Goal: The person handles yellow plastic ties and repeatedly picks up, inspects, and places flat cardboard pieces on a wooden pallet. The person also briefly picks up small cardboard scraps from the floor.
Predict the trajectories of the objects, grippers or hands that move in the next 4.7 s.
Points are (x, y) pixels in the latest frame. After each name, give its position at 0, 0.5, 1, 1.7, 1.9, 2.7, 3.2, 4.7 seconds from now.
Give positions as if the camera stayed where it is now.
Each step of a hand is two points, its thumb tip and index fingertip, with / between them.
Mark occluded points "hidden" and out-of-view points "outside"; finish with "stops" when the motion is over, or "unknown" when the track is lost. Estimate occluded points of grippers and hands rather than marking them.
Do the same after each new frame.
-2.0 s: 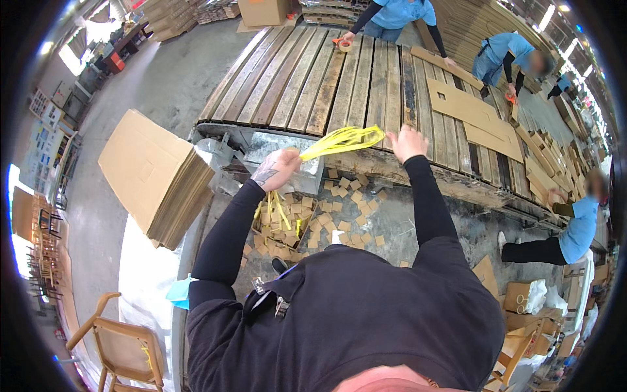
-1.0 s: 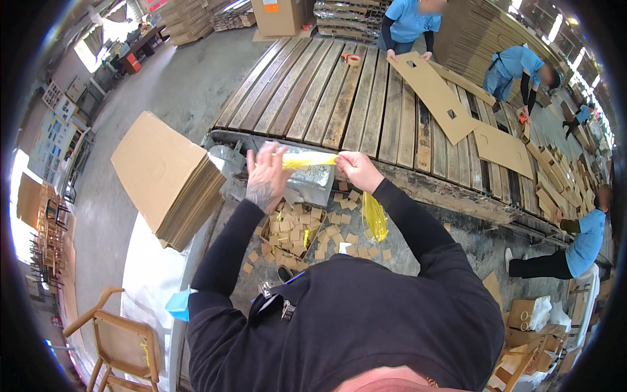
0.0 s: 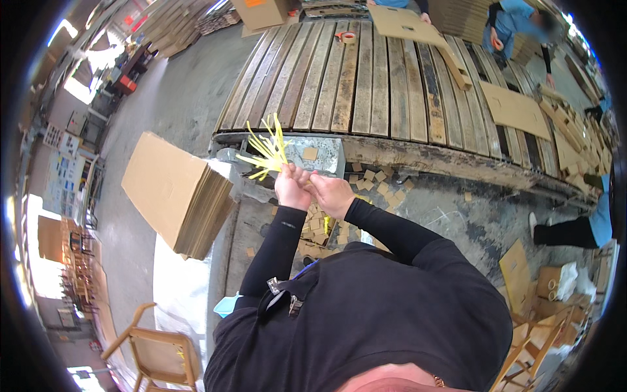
bundle of yellow plastic ties: (281, 165) (314, 166) (321, 190) (317, 177) (323, 182) (327, 194) (328, 194) (361, 144)
left hand: (280, 162)/(291, 169) (276, 146)/(288, 153) (281, 177)/(293, 182) (320, 181)/(316, 190) (324, 198)/(319, 201) (305, 188)/(312, 193) (303, 190)/(311, 192) (250, 198)/(263, 206)
right hand: (306, 188)/(311, 181) (348, 159)/(326, 168) (348, 151)/(345, 152) (321, 195)/(321, 200) (318, 186)/(315, 202) (314, 195)/(313, 198) (318, 188)/(321, 180) (373, 150)/(360, 149)

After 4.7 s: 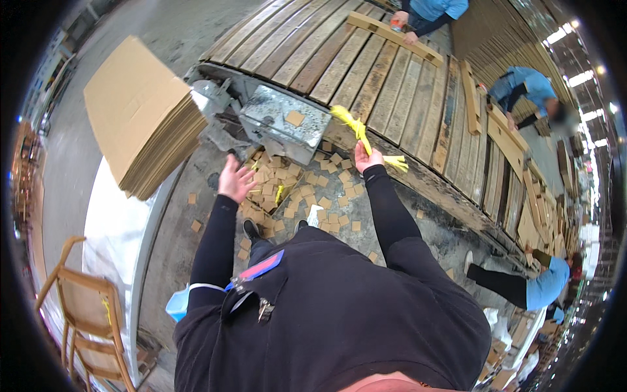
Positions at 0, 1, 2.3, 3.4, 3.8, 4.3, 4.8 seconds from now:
bundle of yellow plastic ties: (362, 135) (260, 148) stops
flat die-cut cardboard sheets: (133, 106) (133, 106) (114, 95) (107, 87) (70, 66) (63, 56) hidden
left hand: (229, 153)/(235, 164) (194, 252)/(196, 254) (114, 163)/(117, 165) (110, 163)/(115, 161) (86, 150)/(83, 146) (54, 134)/(55, 128) (52, 135)/(53, 130)
right hand: (376, 148)/(364, 141) (289, 208)/(301, 211) (172, 108)/(188, 101) (185, 74)/(187, 80) (133, 40)/(135, 35) (139, 53)/(141, 39) (136, 46)/(138, 34)

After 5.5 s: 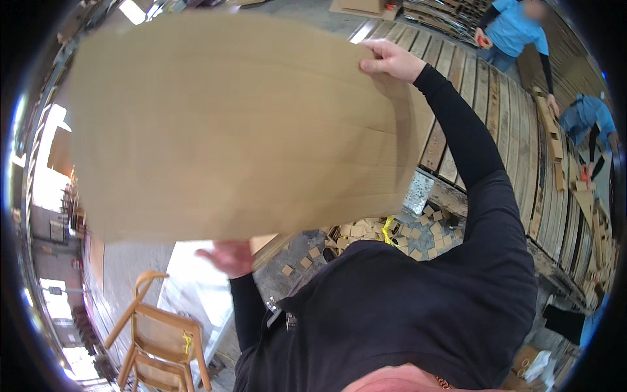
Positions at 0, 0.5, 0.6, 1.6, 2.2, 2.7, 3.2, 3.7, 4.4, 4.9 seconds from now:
flat die-cut cardboard sheets: (240, 132) (329, 207) (336, 219) (355, 217) (355, 209) (360, 185) (415, 191) (413, 196) (405, 180) (459, 113)
left hand: (192, 255)/(207, 210) (202, 236)/(206, 225) (246, 259)/(238, 242) (285, 259)/(275, 251) (283, 252)/(273, 244) (287, 226)/(276, 217) (382, 220)/(376, 222) (377, 230)/(368, 233) (371, 199)/(366, 191) (441, 139)/(432, 147)
right hand: (355, 65)/(349, 59) (404, 137)/(395, 133) (396, 152)/(390, 150) (396, 216)/(395, 205) (384, 212)/(386, 217) (422, 173)/(423, 177) (393, 227)/(388, 210) (384, 240)/(380, 218) (437, 209)/(439, 218) (486, 132)/(498, 136)

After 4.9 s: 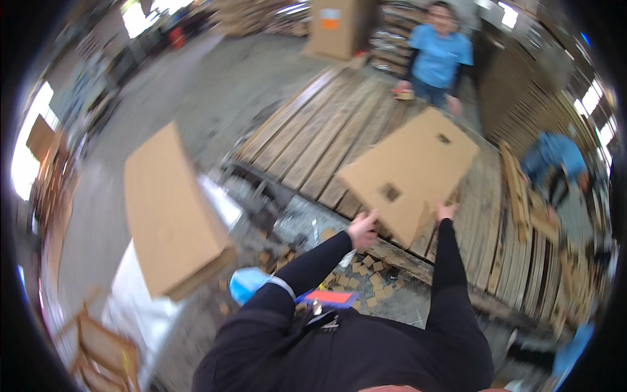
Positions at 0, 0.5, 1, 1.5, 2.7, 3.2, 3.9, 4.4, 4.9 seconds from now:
flat die-cut cardboard sheets: (411, 171) (427, 163) stops
flat die-cut cardboard sheets: (171, 211) (171, 211) (163, 213) (160, 208) (288, 247) (263, 242) (261, 233) (302, 235) (302, 236)
left hand: (377, 209)/(369, 215) (145, 252)/(138, 254) (150, 255)/(156, 259) (144, 260)/(144, 263) (215, 282)/(208, 270) (204, 288)/(196, 276) (197, 274)/(188, 259) (232, 263)/(229, 254) (230, 262)/(227, 255)
right hand: (436, 195)/(450, 198) (237, 225)/(244, 211) (213, 211)/(222, 213) (215, 212)/(215, 214) (351, 242)/(356, 239) (320, 230)/(331, 224) (326, 217)/(331, 221) (390, 230)/(405, 234) (393, 234)/(404, 239)

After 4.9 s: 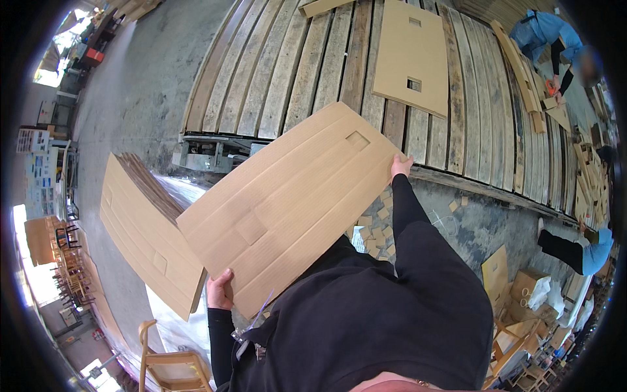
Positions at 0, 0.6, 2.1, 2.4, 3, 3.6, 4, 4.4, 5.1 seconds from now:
flat die-cut cardboard sheets: (289, 206) (280, 211) (304, 196) (311, 194) (309, 189) (383, 65) (445, 76) stops
left hand: (229, 272)/(224, 263) (219, 276)/(211, 267) (241, 243)/(234, 229) (249, 244)/(241, 232) (241, 243)/(235, 228) (327, 107)/(320, 98) (351, 196)/(354, 195) (145, 288)/(147, 290) (150, 287)/(153, 287)
right hand: (395, 154)/(410, 155) (390, 157)/(403, 156) (326, 168)/(334, 150) (279, 247)/(269, 213) (274, 251)/(279, 221) (352, 205)/(358, 187) (324, 228)/(325, 217) (186, 221)/(188, 210) (158, 214)/(169, 206)

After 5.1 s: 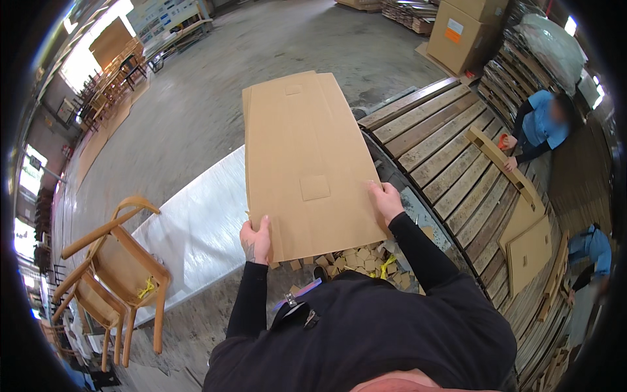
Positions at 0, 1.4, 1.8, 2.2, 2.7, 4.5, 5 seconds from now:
flat die-cut cardboard sheets: (306, 165) (391, 244) (387, 238) (388, 236) (412, 233) (405, 229) (440, 234)
left hand: (266, 217)/(259, 218) (334, 273)/(324, 261) (336, 275)/(325, 261) (341, 273)/(333, 260) (350, 252)/(342, 235) (363, 226)/(356, 210) (398, 232)/(393, 221)
right hand: (370, 182)/(373, 186) (429, 236)/(433, 229) (422, 235)/(425, 231) (425, 227)/(423, 230) (451, 232)/(455, 231) (440, 233)/(438, 243) (427, 242)/(432, 225)

